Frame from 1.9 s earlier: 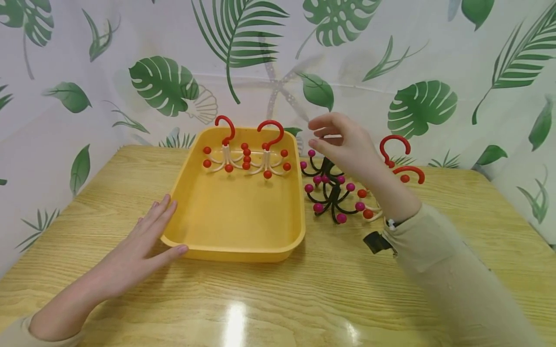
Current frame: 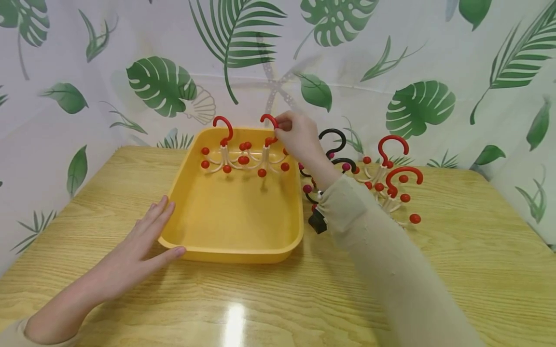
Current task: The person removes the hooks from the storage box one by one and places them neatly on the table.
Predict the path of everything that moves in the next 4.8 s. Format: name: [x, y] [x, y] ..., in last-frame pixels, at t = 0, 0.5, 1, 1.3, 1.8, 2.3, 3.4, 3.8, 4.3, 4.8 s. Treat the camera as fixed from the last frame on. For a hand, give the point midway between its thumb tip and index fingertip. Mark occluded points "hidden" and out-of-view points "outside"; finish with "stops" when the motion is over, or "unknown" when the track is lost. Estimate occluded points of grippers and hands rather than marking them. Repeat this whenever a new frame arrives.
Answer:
cream multi-prong hook with red top and red balls: [266, 151] [268, 150] [298, 162] [322, 183] [347, 213] [343, 225] [334, 230] stops
right hand: [283, 130] [291, 124] [327, 133] [350, 151] [372, 176] [366, 191] [359, 202] stops

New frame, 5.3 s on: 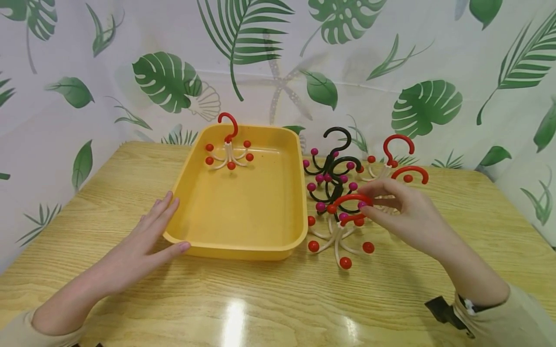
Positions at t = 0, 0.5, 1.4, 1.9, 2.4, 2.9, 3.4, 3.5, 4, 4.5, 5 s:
cream multi-prong hook with red top and red balls: [228, 147] [228, 147] [228, 147] [228, 147] [228, 147] [228, 147] [228, 148] [229, 149] [225, 152] [228, 159] [268, 180]
right hand: [360, 197] [347, 186] [290, 156] [259, 138] [239, 118] [243, 125] [241, 136] [241, 137] [237, 136] [239, 135] [281, 147]

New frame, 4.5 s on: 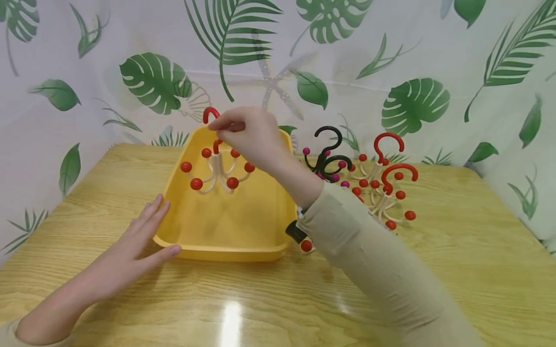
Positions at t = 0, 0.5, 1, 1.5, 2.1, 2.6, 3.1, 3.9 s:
cream multi-prong hook with red top and red balls: [216, 160] [253, 180] [328, 196] [370, 206] [409, 216] [401, 227] [400, 232] [397, 235]
right hand: [229, 136] [270, 146] [367, 166] unknown

